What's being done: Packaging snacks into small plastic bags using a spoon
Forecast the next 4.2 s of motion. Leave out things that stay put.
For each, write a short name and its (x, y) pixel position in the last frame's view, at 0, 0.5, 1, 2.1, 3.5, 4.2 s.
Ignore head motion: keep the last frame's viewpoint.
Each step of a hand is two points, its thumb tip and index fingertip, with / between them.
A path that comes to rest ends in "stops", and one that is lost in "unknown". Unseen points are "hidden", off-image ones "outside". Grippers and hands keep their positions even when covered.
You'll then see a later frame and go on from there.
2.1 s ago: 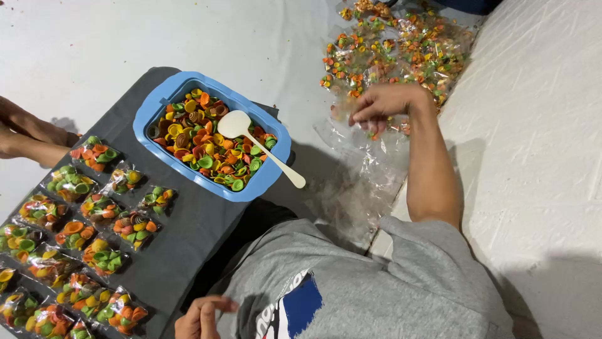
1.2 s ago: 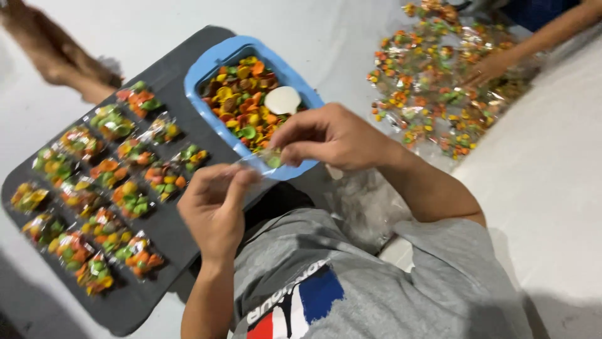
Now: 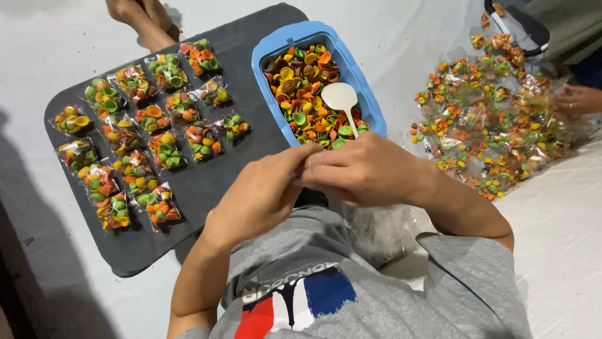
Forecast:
cream plastic spoon: (347, 111) (347, 111) (347, 111) (353, 89) (345, 64) (366, 68)
small clear plastic snack bag: (316, 158) (319, 165) (297, 165) (281, 149) (277, 130) (297, 110)
left hand: (302, 182)/(319, 150) (297, 176)/(329, 141) (308, 170)/(306, 128) (300, 165)/(296, 127) (298, 144)/(285, 104) (311, 125)/(290, 85)
right hand: (313, 180)/(301, 180) (333, 185)/(325, 180) (347, 178)/(310, 165) (343, 92)/(332, 85) (341, 55)/(347, 47) (373, 54)/(379, 39)

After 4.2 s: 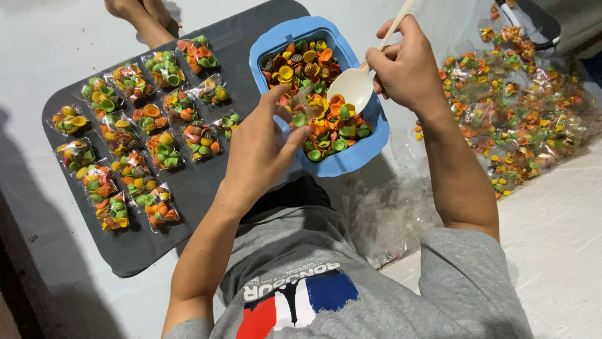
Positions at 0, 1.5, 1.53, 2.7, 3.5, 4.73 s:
cream plastic spoon: (368, 66) (351, 60) (346, 63) (349, 90) (366, 76) (377, 90)
small clear plastic snack bag: (294, 113) (262, 124) (262, 126) (270, 143) (277, 134) (312, 137)
left hand: (309, 129)/(286, 87) (291, 126)/(267, 94) (291, 129)/(269, 99) (289, 145)/(276, 123) (304, 147)/(283, 106) (342, 159)/(329, 102)
right hand: (375, 53)/(381, 37) (366, 35)/(380, 34) (359, 43)/(372, 41) (345, 90)/(353, 85) (362, 72)/(368, 71) (378, 60)/(391, 54)

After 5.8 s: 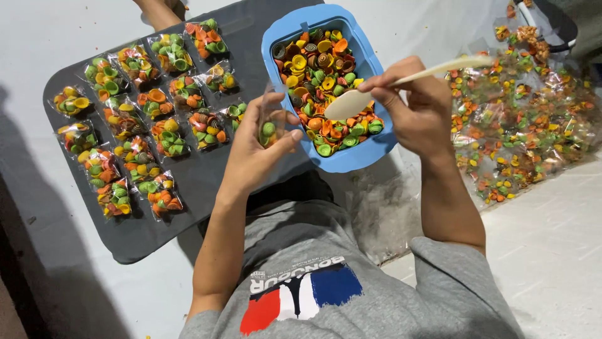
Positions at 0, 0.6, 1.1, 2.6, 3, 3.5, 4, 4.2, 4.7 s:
cream plastic spoon: (386, 86) (365, 102) (390, 79) (288, 26) (338, 30) (345, 42) (367, 47) (379, 45) (396, 52)
small clear plastic snack bag: (271, 124) (274, 127) (273, 127) (278, 129) (278, 129) (278, 129) (283, 131) (294, 110) (319, 104)
left hand: (297, 133)/(285, 99) (298, 134)/(282, 98) (296, 131)/(284, 98) (300, 135)/(291, 108) (299, 135)/(290, 109) (301, 135)/(291, 109) (310, 139)/(293, 108) (322, 125)/(299, 86) (340, 119)/(310, 74)
right hand: (372, 88)/(379, 82) (360, 103)/(369, 102) (386, 76)/(399, 75) (298, 6)/(287, 12) (336, 17)/(339, 22) (347, 21)/(353, 4) (374, 21)/(380, 4) (386, 17)/(401, 5) (404, 17)/(422, 9)

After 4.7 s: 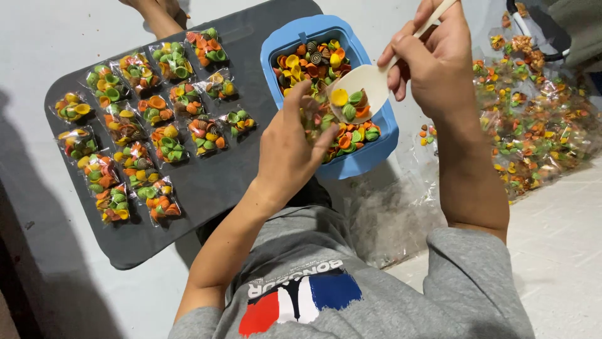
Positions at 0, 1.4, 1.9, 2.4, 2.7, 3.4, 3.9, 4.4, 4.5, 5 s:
cream plastic spoon: (390, 64) (400, 77) (389, 81) (418, 73) (416, 67) (415, 72) (380, 83) (386, 82) (400, 78) (399, 72)
small clear plastic snack bag: (316, 113) (268, 138) (263, 138) (300, 135) (321, 140) (285, 145) (284, 138) (288, 141) (292, 141) (323, 147)
left hand: (337, 127)/(307, 84) (278, 131)/(280, 100) (286, 144)/(281, 128) (319, 155)/(318, 116) (340, 162)/(335, 118) (303, 159)/(311, 146) (297, 145)/(304, 129) (305, 153)/(306, 127) (309, 157)/(309, 126) (342, 168)/(344, 130)
right hand: (398, 31)/(415, 23) (392, 67)/(398, 63) (387, 68)/(389, 66) (425, 50)/(435, 45) (430, 39)/(447, 35) (406, 60)/(421, 58) (376, 70)/(385, 70) (386, 66)/(394, 62) (399, 58)/(409, 54) (409, 46)/(424, 45)

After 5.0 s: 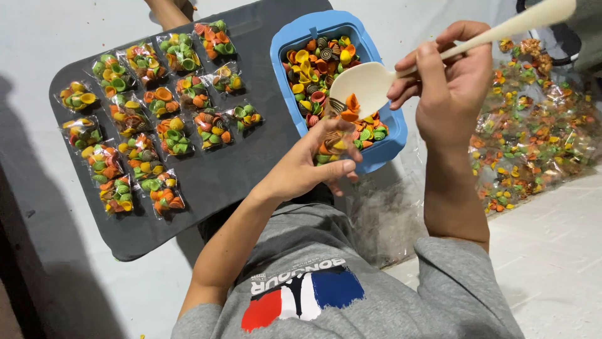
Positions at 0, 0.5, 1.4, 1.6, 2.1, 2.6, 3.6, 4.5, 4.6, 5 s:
cream plastic spoon: (414, 69) (444, 80) (416, 82) (407, 89) (390, 100) (400, 93) (397, 103) (423, 93) (431, 91) (430, 85)
small clear plastic snack bag: (332, 143) (324, 142) (316, 139) (311, 135) (309, 133) (307, 132) (308, 133) (311, 137) (317, 138) (332, 154)
left hand: (352, 164)/(353, 126) (344, 167)/(351, 145) (330, 164)/(316, 117) (322, 152)/(317, 122) (318, 151)/(306, 104) (317, 145)/(308, 110) (313, 148)/(302, 108) (323, 155)/(313, 117) (327, 159)/(317, 116) (350, 175)/(343, 127)
right hand: (426, 41)/(441, 41) (485, 68)/(498, 77) (407, 70)/(410, 69) (398, 78)/(401, 75) (392, 83)/(397, 78) (401, 74)/(406, 72) (392, 91)/(400, 90) (427, 74)/(434, 70) (440, 66)/(446, 64) (437, 59)/(446, 53)

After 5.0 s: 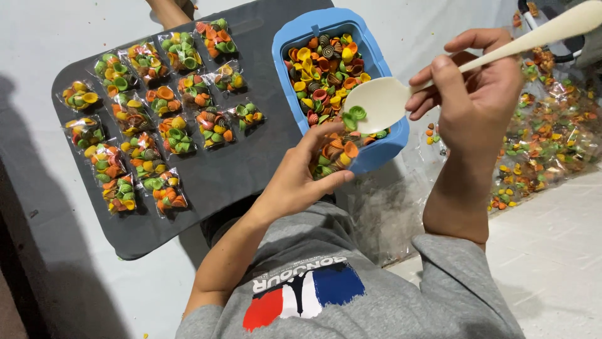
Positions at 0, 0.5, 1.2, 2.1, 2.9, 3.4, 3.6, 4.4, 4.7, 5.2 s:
cream plastic spoon: (433, 83) (446, 73) (355, 112) (343, 117) stops
small clear plastic snack bag: (334, 153) (319, 154) (255, 159) (228, 190) (221, 195) (227, 207) (231, 210) (228, 211) (231, 217) (230, 243)
left hand: (352, 174)/(345, 126) (328, 174)/(329, 147) (250, 159)/(258, 134) (211, 190)/(224, 175) (200, 190)/(207, 179) (213, 202)/(216, 199) (211, 204)/(211, 200) (227, 211)/(226, 190) (228, 205)/(233, 193) (232, 221)/(243, 210)
right hand: (439, 56)/(449, 50) (495, 55)/(496, 54) (359, 125)/(343, 127) (234, 194)/(228, 166) (235, 180)/(229, 173) (239, 187)/(233, 188) (241, 186)/(236, 192) (233, 196)/(237, 217) (246, 216)/(229, 230) (231, 241)/(207, 232)

